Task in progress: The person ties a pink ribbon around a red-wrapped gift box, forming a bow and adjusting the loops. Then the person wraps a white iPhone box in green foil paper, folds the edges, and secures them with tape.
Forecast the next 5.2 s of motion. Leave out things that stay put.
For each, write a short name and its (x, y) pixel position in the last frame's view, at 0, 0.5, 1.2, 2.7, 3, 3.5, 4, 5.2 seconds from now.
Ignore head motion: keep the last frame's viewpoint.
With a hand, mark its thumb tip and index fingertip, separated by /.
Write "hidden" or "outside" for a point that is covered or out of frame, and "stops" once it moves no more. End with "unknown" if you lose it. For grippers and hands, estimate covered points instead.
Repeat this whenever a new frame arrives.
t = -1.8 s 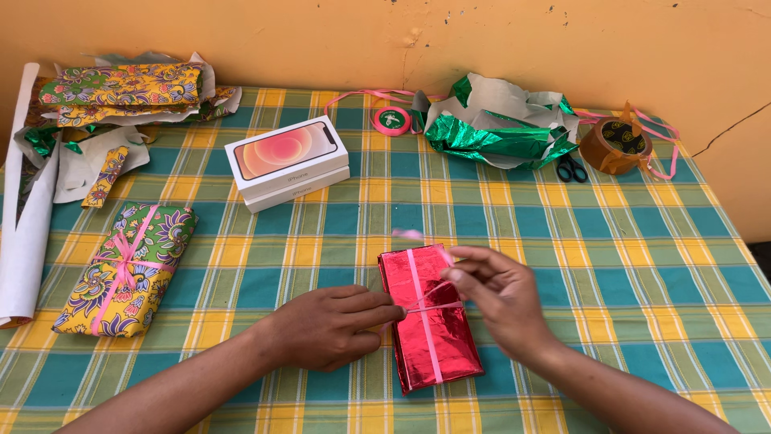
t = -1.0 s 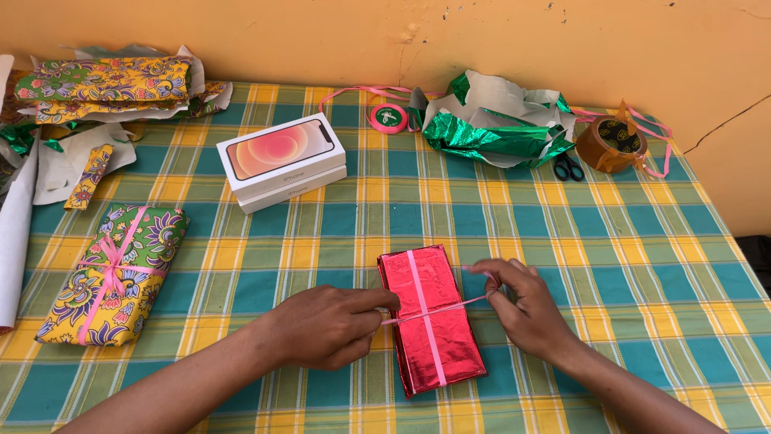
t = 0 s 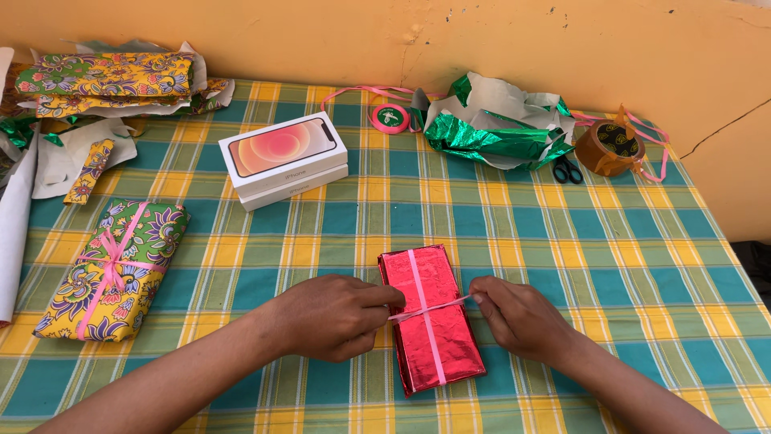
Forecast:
left hand: (367, 335)/(369, 325) (360, 320)/(353, 319) (352, 321)/(337, 321) (382, 295)/(358, 310) (387, 313)/(373, 301) (419, 309)/(382, 309) (416, 307)/(377, 307) (415, 310)/(380, 303)
right hand: (477, 300)/(476, 292) (470, 311)/(479, 317) (440, 308)/(506, 318) (448, 307)/(499, 320) (446, 306)/(500, 321) (447, 307)/(499, 321) (459, 308)/(485, 315) (446, 311)/(435, 315)

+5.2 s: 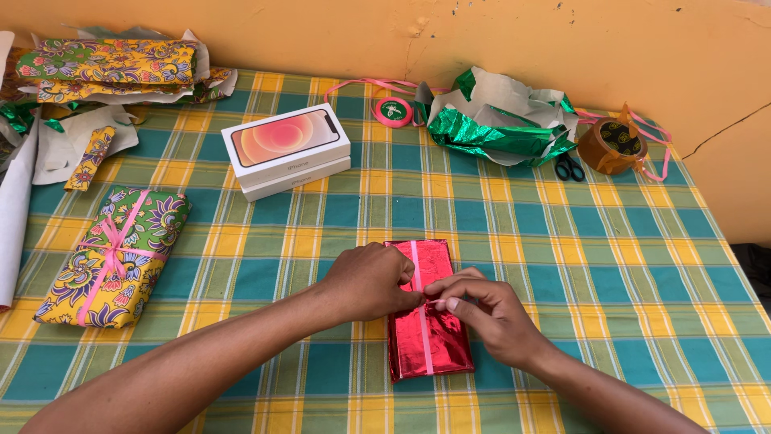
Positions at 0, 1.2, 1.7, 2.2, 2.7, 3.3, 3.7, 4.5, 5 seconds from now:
left hand: (416, 303)/(381, 295) (415, 300)/(376, 296) (411, 300)/(420, 310) (414, 318)/(424, 309) (413, 320)/(401, 309) (409, 317)/(410, 308) (414, 314)/(413, 297) (425, 303)/(419, 266) (421, 300)/(418, 264)
right hand: (447, 304)/(436, 308) (437, 305)/(427, 297) (437, 302)/(428, 291) (438, 306)/(430, 296) (439, 303)/(445, 289) (434, 301)/(428, 294) (430, 302)/(426, 285) (430, 304)/(434, 259) (436, 312)/(442, 295)

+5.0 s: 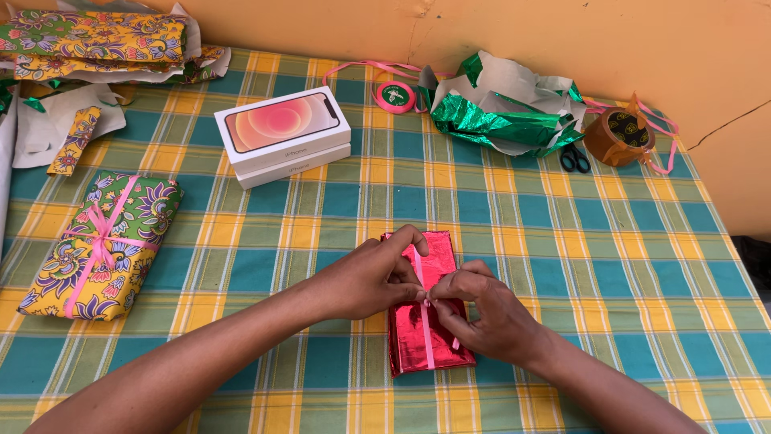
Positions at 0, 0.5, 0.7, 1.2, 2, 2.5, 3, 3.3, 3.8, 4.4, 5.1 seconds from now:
red foil-wrapped gift box: (429, 301) (429, 301) (429, 301) (429, 301) (429, 301) (429, 301) (429, 301) (429, 301) (422, 263) (432, 169) (429, 169)
pink ribbon for the red gift: (425, 299) (424, 293) (424, 292) (424, 296) (420, 293) (417, 294) (419, 297) (422, 299) (420, 254) (432, 177) (428, 184)
left hand: (423, 294)/(421, 257) (422, 283)/(427, 273) (423, 283)/(430, 277) (422, 290)/(420, 287) (383, 272)/(374, 275) (379, 261)/(371, 269) (381, 268)/(375, 269) (377, 263)/(373, 232) (379, 239)/(375, 212) (384, 169)/(372, 146) (377, 177)/(369, 158)
right hand: (438, 306)/(446, 289) (429, 295)/(442, 294) (430, 295)/(442, 296) (431, 296)/(448, 293) (440, 308)/(461, 280) (440, 312)/(459, 296) (452, 328)/(457, 304) (468, 313)/(489, 288) (489, 304)/(471, 276) (485, 210)/(490, 175) (474, 217)/(486, 175)

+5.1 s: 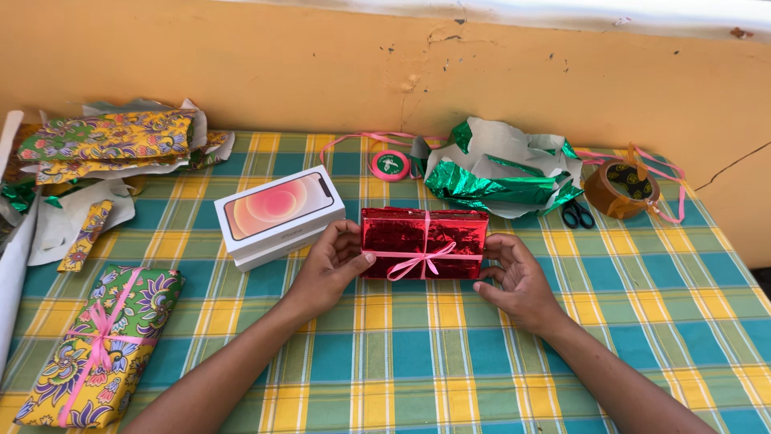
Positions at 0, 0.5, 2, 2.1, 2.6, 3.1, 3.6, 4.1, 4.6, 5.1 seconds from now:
red foil-wrapped gift box: (424, 244) (424, 247) (424, 245) (424, 246) (424, 242) (434, 242) (433, 247) (440, 245) (443, 254) (423, 253)
pink ribbon for the red gift: (425, 257) (426, 260) (424, 258) (424, 258) (424, 258) (435, 259) (446, 251) (449, 236) (442, 241) (417, 235)
left hand: (372, 256)/(364, 236) (372, 257)/(363, 238) (371, 257)/(364, 237) (371, 256)/(364, 237) (369, 256)/(361, 229) (372, 286)/(374, 233) (369, 282)/(376, 231) (371, 283)/(377, 230) (376, 276)/(380, 246) (361, 256)/(378, 250)
right hand: (476, 288)/(484, 244) (476, 289)/(483, 245) (476, 287)/(484, 244) (476, 286)/(483, 243) (475, 286)/(484, 246) (477, 283)/(492, 238) (498, 287)/(486, 230) (488, 281)/(484, 240) (488, 282)/(507, 236) (476, 330)/(497, 252)

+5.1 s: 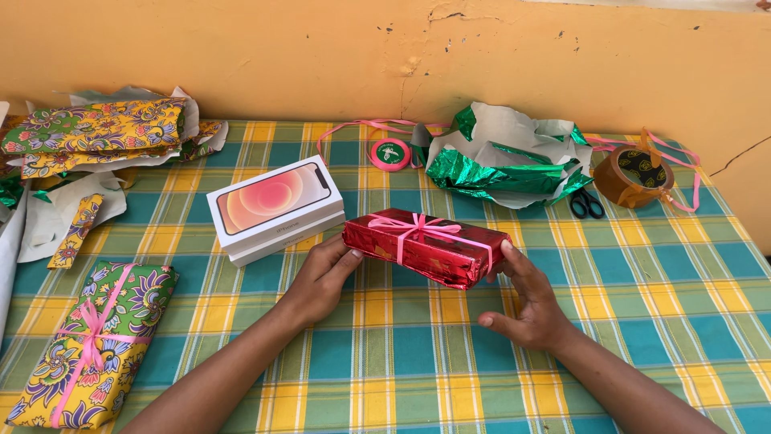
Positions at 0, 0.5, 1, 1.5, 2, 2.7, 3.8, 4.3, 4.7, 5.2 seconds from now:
red foil-wrapped gift box: (425, 246) (429, 244) (427, 263) (432, 238) (450, 244) (455, 245) (437, 252) (442, 238) stops
pink ribbon for the red gift: (419, 227) (423, 226) (412, 259) (429, 243) (464, 246) (462, 233) (425, 242) (443, 244) stops
left hand: (360, 250)/(378, 242) (362, 251)/(381, 245) (372, 275)/(378, 234) (373, 273)/(370, 221) (378, 292)/(391, 243) (377, 297)/(391, 245) (366, 264)/(377, 246) (380, 280)/(374, 235) (381, 283)/(375, 237) (373, 279)/(371, 236)
right hand: (481, 326)/(503, 244) (481, 323)/(511, 236) (477, 340)/(500, 262) (484, 294)/(511, 224) (497, 272)/(508, 210) (522, 262)/(499, 225) (487, 342)/(508, 258) (491, 297)/(517, 238) stops

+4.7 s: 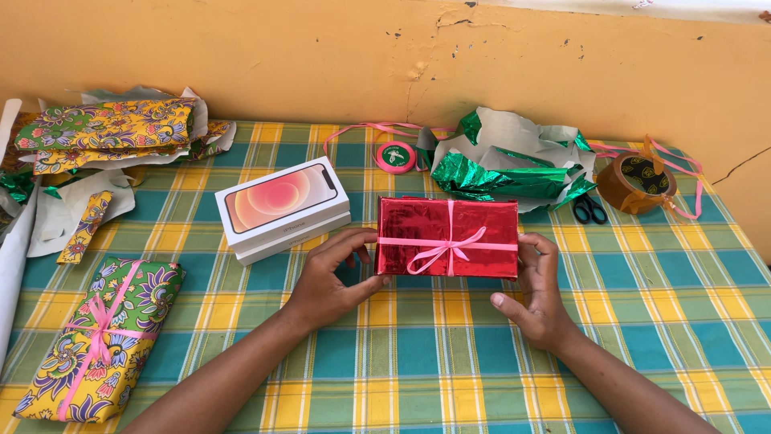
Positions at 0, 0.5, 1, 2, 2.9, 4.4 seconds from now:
red foil-wrapped gift box: (447, 237) (445, 235) (440, 236) (447, 238) (118, 255) (88, 324)
pink ribbon for the red gift: (451, 245) (447, 250) (449, 240) (442, 246) (106, 259) (87, 312)
left hand: (386, 282)/(381, 236) (378, 277)/(377, 235) (388, 284)/(376, 241) (387, 268)/(368, 219) (137, 334)/(39, 279) (392, 318)/(395, 254)
right hand: (494, 296)/(519, 236) (493, 296)/(516, 237) (494, 292)/(506, 228) (496, 283)/(516, 247) (458, 315)/(456, 262) (449, 325)/(444, 296)

